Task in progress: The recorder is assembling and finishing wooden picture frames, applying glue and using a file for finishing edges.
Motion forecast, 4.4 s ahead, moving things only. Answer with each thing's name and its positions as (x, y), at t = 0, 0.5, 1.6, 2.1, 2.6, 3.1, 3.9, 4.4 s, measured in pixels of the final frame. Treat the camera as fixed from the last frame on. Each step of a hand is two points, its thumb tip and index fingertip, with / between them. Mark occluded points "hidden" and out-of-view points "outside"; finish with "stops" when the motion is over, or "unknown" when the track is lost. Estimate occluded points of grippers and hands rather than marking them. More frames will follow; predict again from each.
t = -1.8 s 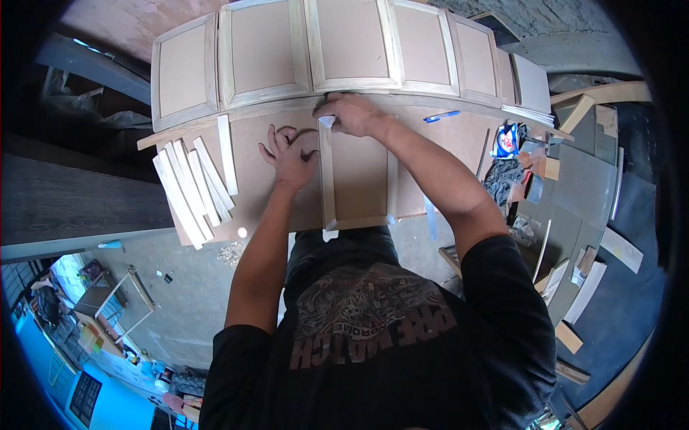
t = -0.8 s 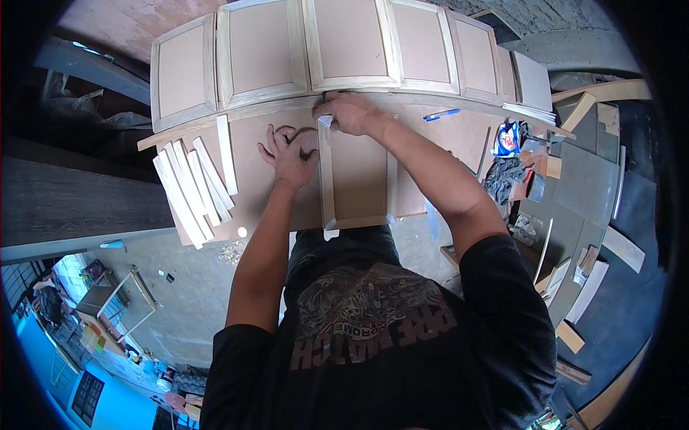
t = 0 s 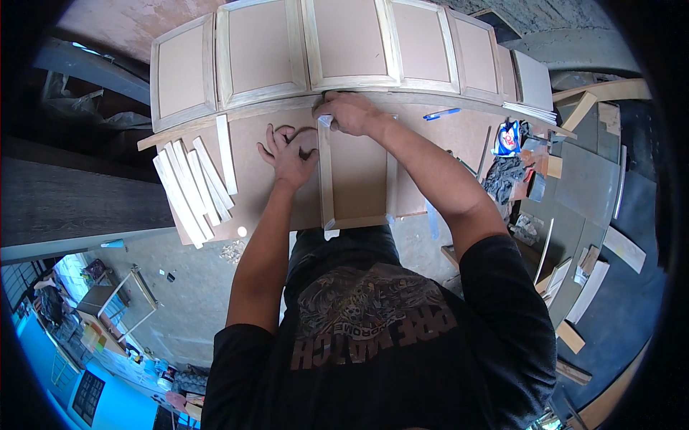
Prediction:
left hand: (314, 154)/(313, 134) (314, 154)/(313, 135) (308, 148)/(305, 111) (305, 152)/(315, 114) (305, 152)/(315, 115) (306, 151)/(312, 113) (306, 154)/(301, 119) (313, 218)/(311, 188)

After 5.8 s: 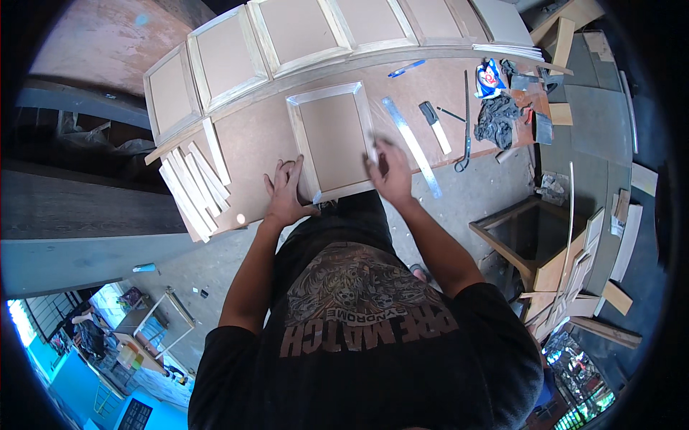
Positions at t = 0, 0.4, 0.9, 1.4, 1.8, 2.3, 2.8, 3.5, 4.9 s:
left hand: (317, 215)/(297, 157) (316, 215)/(296, 157) (311, 178)/(299, 148) (312, 179)/(299, 149) unknown
right hand: (373, 160)/(379, 141) (364, 190)/(371, 172) (332, 205)/(330, 188) (330, 201)/(329, 187) (332, 201)/(330, 189) (331, 201)/(330, 187) (331, 201)/(330, 188) (368, 193)/(385, 161) (378, 177)/(390, 160)

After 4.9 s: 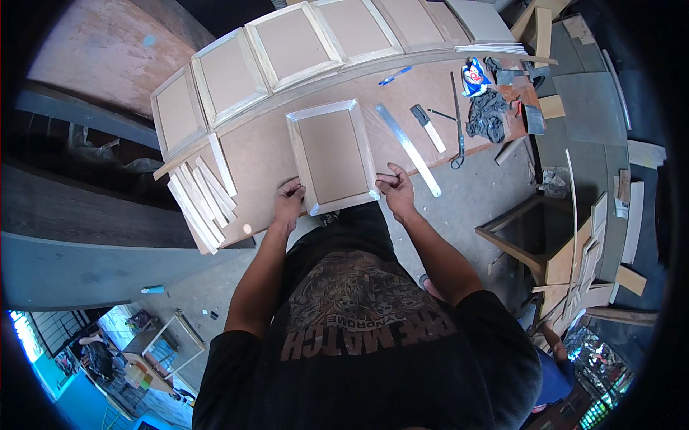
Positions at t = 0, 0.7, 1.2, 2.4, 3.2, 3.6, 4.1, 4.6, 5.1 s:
wooden picture frame with brown backing: (333, 156) (333, 153) (329, 145) (314, 111) (325, 156) stops
right hand: (379, 183)/(389, 165) (378, 184)/(387, 166) (376, 178)/(386, 160) (371, 145)/(382, 124) (371, 182)/(380, 163) (371, 181)/(380, 163) (361, 188)/(367, 174) (324, 217)/(318, 199) (323, 214)/(318, 199)

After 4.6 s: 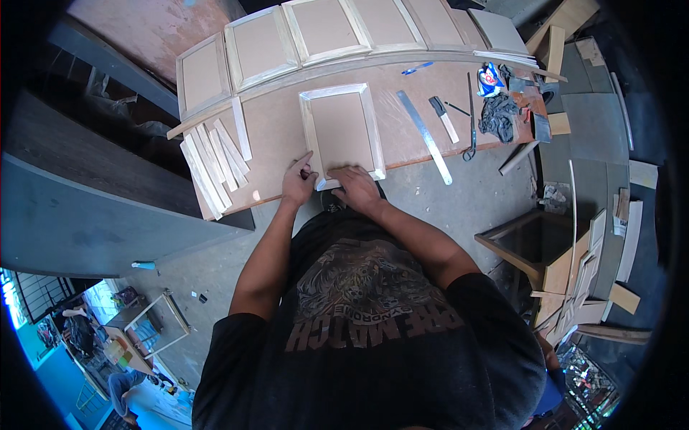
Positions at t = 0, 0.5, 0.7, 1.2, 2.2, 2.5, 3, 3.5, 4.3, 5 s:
wooden picture frame with brown backing: (342, 133) (342, 133) (343, 133) (342, 133) (341, 133) (341, 133) (346, 126) (353, 123) stops
left hand: (316, 175)/(312, 152) (316, 175)/(312, 152) (315, 175)/(312, 152) (310, 173)/(309, 155) (303, 180)/(305, 185) (308, 176)/(312, 177) (330, 156)/(333, 167) (338, 148)/(343, 153) (340, 145)/(345, 151) (342, 144)/(349, 146)
right hand: (337, 191)/(333, 173) (336, 189)/(332, 173) (337, 189)/(333, 173) (336, 198)/(327, 178) (350, 184)/(333, 163) (354, 183)/(335, 162) (367, 184)/(349, 153) (365, 187)/(352, 159) (361, 185)/(349, 166) (365, 177)/(354, 156)

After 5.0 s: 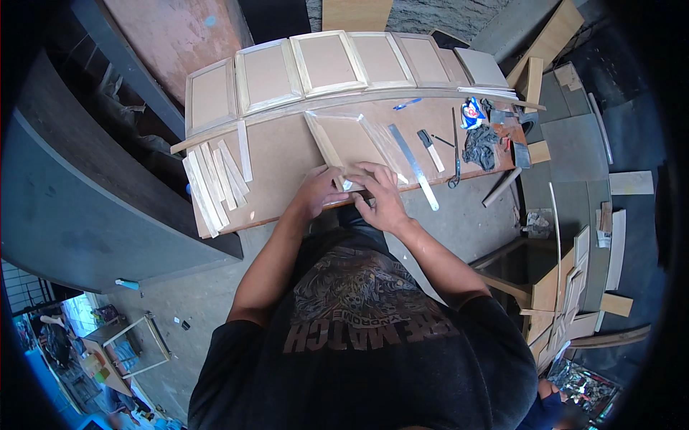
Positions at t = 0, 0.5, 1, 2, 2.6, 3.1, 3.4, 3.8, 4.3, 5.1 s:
wooden picture frame with brown backing: (353, 148) (350, 154) (352, 156) (339, 121) (341, 96) (345, 81) (345, 79) (340, 78) (347, 76) (357, 74)
left hand: (340, 169)/(346, 172) (337, 182)/(342, 177) (339, 185)/(343, 176) (342, 143)/(349, 139) (346, 104)/(355, 105) (368, 84)/(376, 87) stops
right hand: (361, 198)/(352, 178) (362, 205)/(360, 175) (381, 201)/(414, 176) (393, 154)/(409, 146) (432, 184)/(444, 143) (447, 193)/(451, 133) (441, 182)/(441, 139) (443, 174)/(437, 139) (447, 178)/(446, 141) (459, 177)/(462, 141)

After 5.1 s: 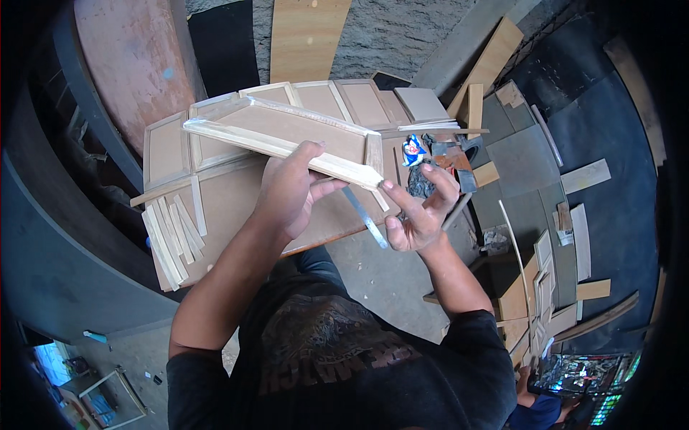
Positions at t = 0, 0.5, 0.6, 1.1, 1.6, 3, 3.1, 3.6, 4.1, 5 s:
wooden picture frame with brown backing: (290, 134) (287, 131) (286, 131) (278, 130) hidden (269, 130) (269, 130) (262, 131) (261, 131) (280, 135)
left hand: (319, 142)/(325, 142) (316, 139)/(322, 140) (315, 138)/(321, 138) (306, 136)/(314, 137) unknown
right hand: (389, 218)/(388, 185) (390, 217)/(389, 185) (389, 217)/(389, 185) (377, 216)/(374, 184) (369, 214)/(367, 181) (409, 201)/(374, 162) (388, 207)/(379, 162) (363, 204)/(363, 170) (364, 207)/(364, 175) (404, 199)/(397, 195)

